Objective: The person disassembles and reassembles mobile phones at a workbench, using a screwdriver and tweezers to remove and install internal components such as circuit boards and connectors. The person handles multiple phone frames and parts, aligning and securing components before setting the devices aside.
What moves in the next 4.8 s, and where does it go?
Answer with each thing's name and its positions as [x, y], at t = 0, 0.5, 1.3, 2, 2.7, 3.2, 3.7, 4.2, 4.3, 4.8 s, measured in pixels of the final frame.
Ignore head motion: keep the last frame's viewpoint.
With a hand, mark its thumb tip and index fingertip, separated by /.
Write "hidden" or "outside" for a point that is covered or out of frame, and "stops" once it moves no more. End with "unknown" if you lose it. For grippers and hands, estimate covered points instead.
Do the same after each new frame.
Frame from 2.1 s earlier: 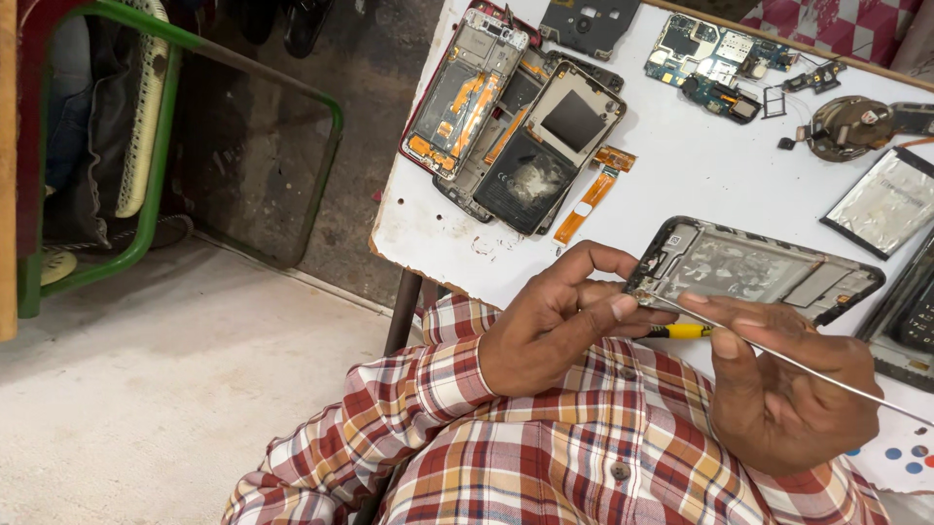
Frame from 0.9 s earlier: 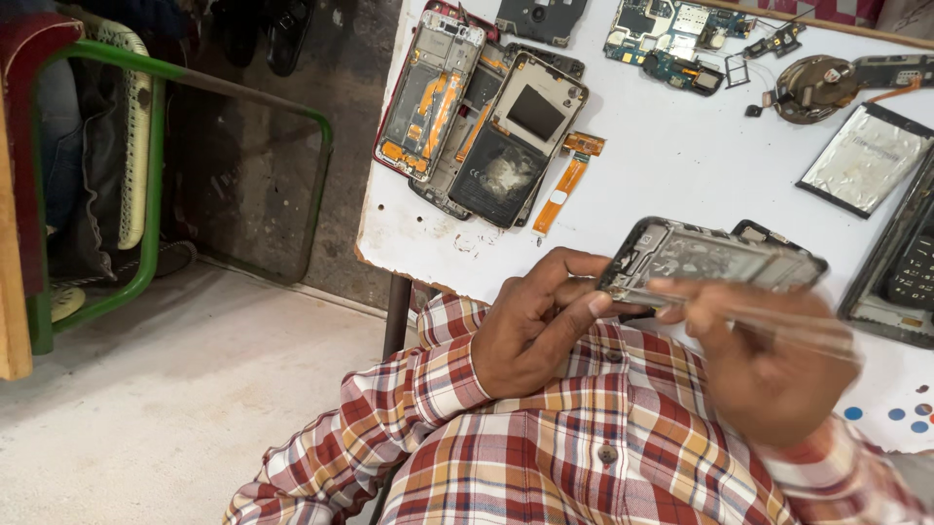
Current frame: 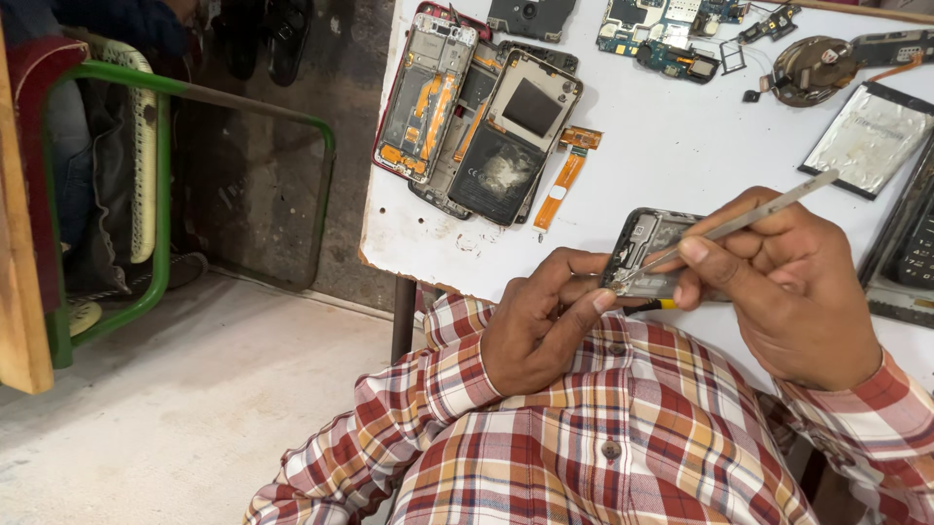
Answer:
gray phone midframe with black rim: [693, 260] [691, 247] [697, 228] [497, 252] [494, 276] stops
metal tweezers: [737, 223] [748, 235] [774, 311] [745, 310] stops
left hand: [600, 298]/[610, 270] [587, 279]/[605, 251] [562, 255]/[574, 222] [417, 219]/[431, 205] [476, 237]/[479, 190] stops
right hand: [698, 246]/[689, 243] [701, 252]/[700, 242] [772, 336]/[789, 304] [774, 258]/[795, 247] [777, 116]/[796, 95] [781, 124]/[800, 107] [787, 119]/[805, 109] [796, 114]/[805, 119] [806, 120]/[816, 125] [816, 141]/[836, 155]

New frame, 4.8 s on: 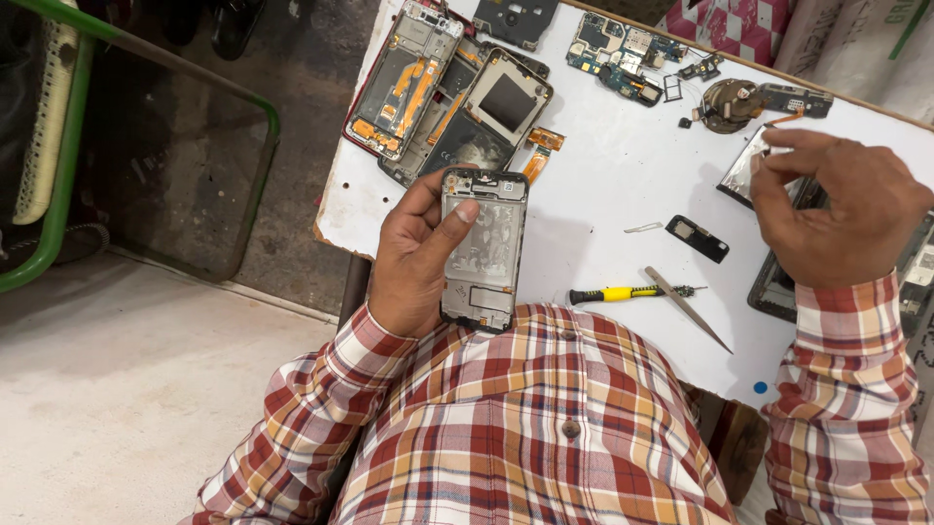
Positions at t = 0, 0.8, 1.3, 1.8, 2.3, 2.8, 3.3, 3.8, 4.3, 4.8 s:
gray phone midframe with black rim: [482, 249] [485, 246] [487, 242] [501, 237] [504, 240] [509, 237] [586, 235] [599, 240] stops
tiny metal phone component: hidden hidden hidden hidden [750, 81] [798, 56] [598, 183] stops
left hand: [471, 205]/[473, 169] [474, 203]/[478, 170] [476, 198]/[482, 172] [487, 195]/[495, 162] [492, 195]/[500, 168] [493, 192]/[503, 165] [569, 221]/[585, 166] [582, 227]/[599, 171] [584, 228]/[601, 176] [581, 215]/[594, 174]
right hand: [762, 160]/[778, 172] [776, 153]/[784, 142] [766, 108]/[786, 98] [767, 99]/[766, 67] [757, 89]/[765, 67] [801, 71]/[806, 70] [607, 195]/[615, 173] [599, 189]/[613, 178] [605, 194]/[616, 172] [608, 193]/[614, 177]

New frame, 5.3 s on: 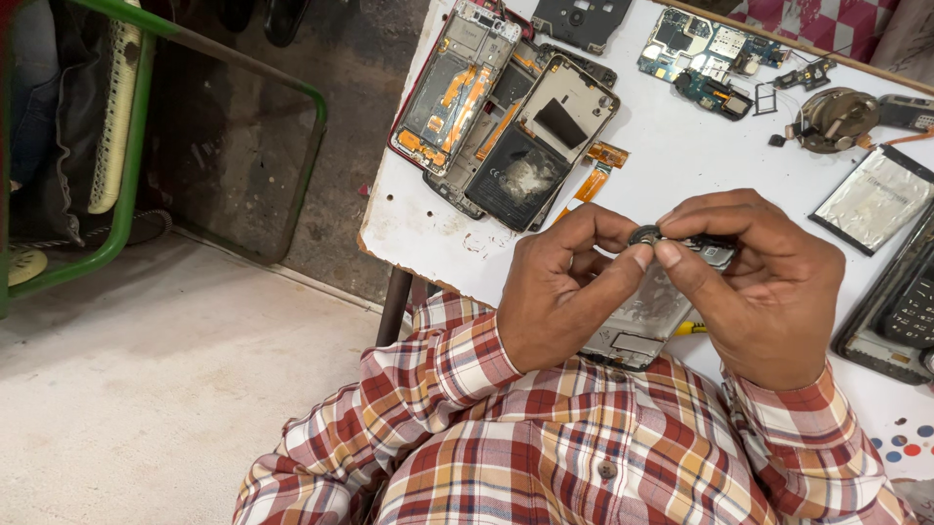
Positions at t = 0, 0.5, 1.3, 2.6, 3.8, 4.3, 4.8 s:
gray phone midframe with black rim: [647, 298] [657, 299] [652, 289] [657, 310] [667, 314] stops
tiny metal phone component: [654, 238] [662, 240] [657, 224] [706, 237] [733, 309] [691, 298] [690, 278]
left hand: [639, 258]/[637, 244] [648, 277]/[655, 229] [638, 269]/[645, 198] [622, 249]/[639, 220] [633, 274]/[654, 227] [638, 277]/[658, 225] [664, 299]/[689, 244]
right hand: [668, 248]/[675, 231] [670, 254]/[690, 231] [671, 230]/[675, 214] [715, 241]/[723, 233] [714, 318]/[742, 330] [684, 310]/[703, 313] [690, 294]/[711, 265]

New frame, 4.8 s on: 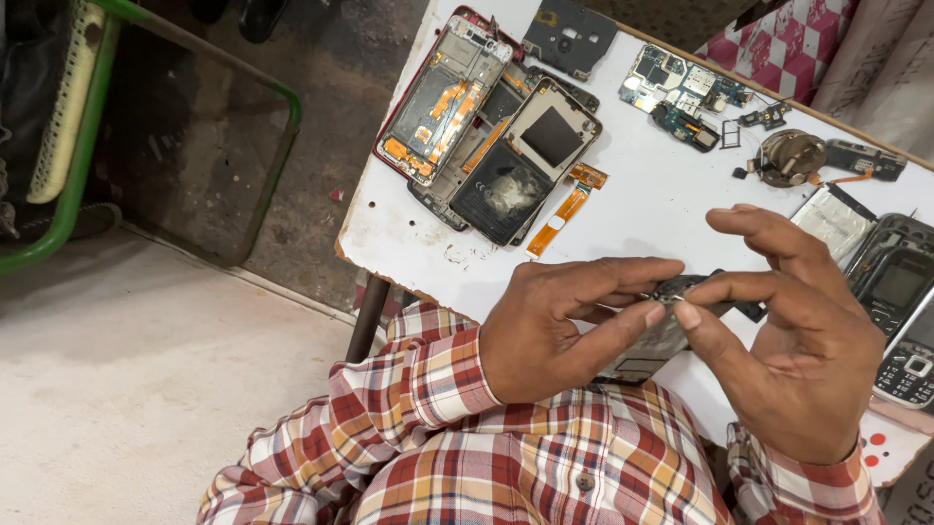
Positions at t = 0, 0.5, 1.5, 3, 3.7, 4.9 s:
gray phone midframe with black rim: [654, 332] [658, 337] [659, 339] [654, 316] [653, 314] [643, 318]
tiny metal phone component: [676, 298] [684, 301] [684, 301] [654, 255] stops
left hand: [652, 317]/[675, 265] [658, 325]/[680, 276] [658, 323]/[688, 274] [638, 281]/[654, 242] [640, 279]/[654, 239] [636, 276]/[650, 231]
right hand: [675, 312]/[696, 286] [688, 314]/[705, 299] [694, 307]/[713, 306] [664, 267]/[674, 245] [671, 265]/[675, 239] [662, 254]/[669, 250]

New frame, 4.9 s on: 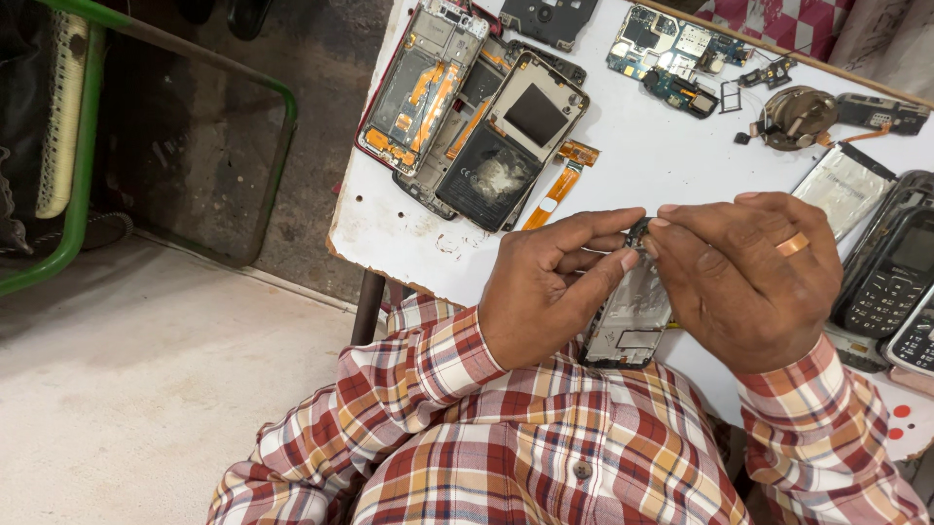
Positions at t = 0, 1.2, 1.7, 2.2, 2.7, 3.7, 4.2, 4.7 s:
gray phone midframe with black rim: [636, 302] [643, 297] [645, 294] [670, 299] [663, 307] [653, 307] stops
tiny metal phone component: [645, 238] [657, 232] [645, 234] [656, 231] [669, 224] stops
left hand: [627, 260]/[640, 212] [627, 262]/[644, 216] [627, 256]/[639, 209] [639, 258]/[649, 214] [656, 248]/[664, 202] [654, 244]/[666, 206] [652, 244]/[663, 198] [652, 248]/[659, 191]
right hand: [653, 235]/[659, 230] [670, 230]/[683, 212] [655, 249]/[666, 216] [667, 243]/[680, 213] [691, 235]/[685, 210] [679, 239]/[680, 211] stops

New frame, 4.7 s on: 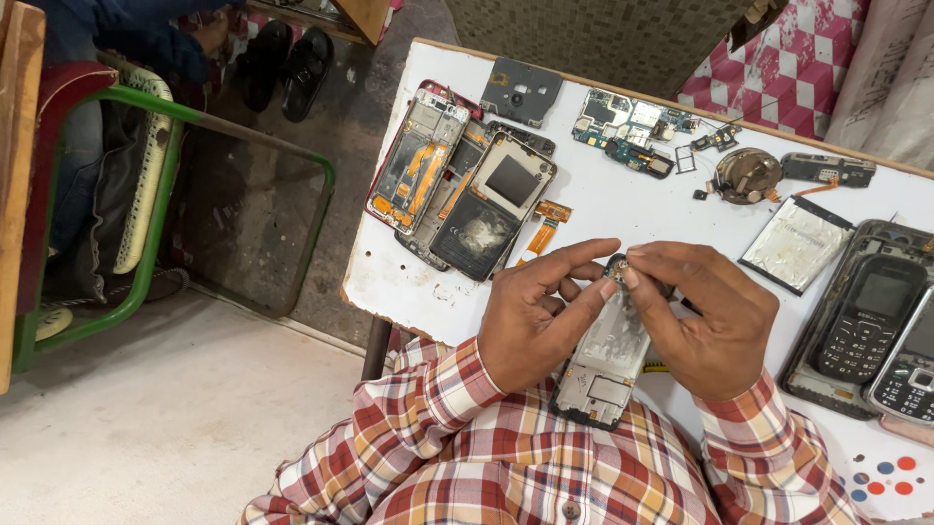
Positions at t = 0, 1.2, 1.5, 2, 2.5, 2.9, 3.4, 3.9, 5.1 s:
gray phone midframe with black rim: [611, 344] [608, 350] [609, 349] [610, 351] [613, 350] [618, 350] [620, 353] [623, 361] [628, 360]
tiny metal phone component: [622, 267] [624, 272] [623, 274] [621, 279] [625, 274] [631, 270] [627, 278] [632, 282] [640, 289]
left hand: [607, 290]/[612, 239] [608, 296]/[612, 243] [607, 298]/[613, 242] [610, 298]/[616, 242] [610, 297]/[617, 242] [618, 288]/[623, 262] [615, 284]/[615, 272] [626, 292]/[626, 280] [624, 303]/[636, 281]
right hand: [630, 276]/[637, 259] [634, 267]/[634, 257] [631, 276]/[636, 261] [632, 280]/[633, 269] [641, 276]/[653, 259] [643, 274]/[655, 255] [640, 286]/[642, 256] [642, 288]/[645, 271] [651, 291]/[655, 274]

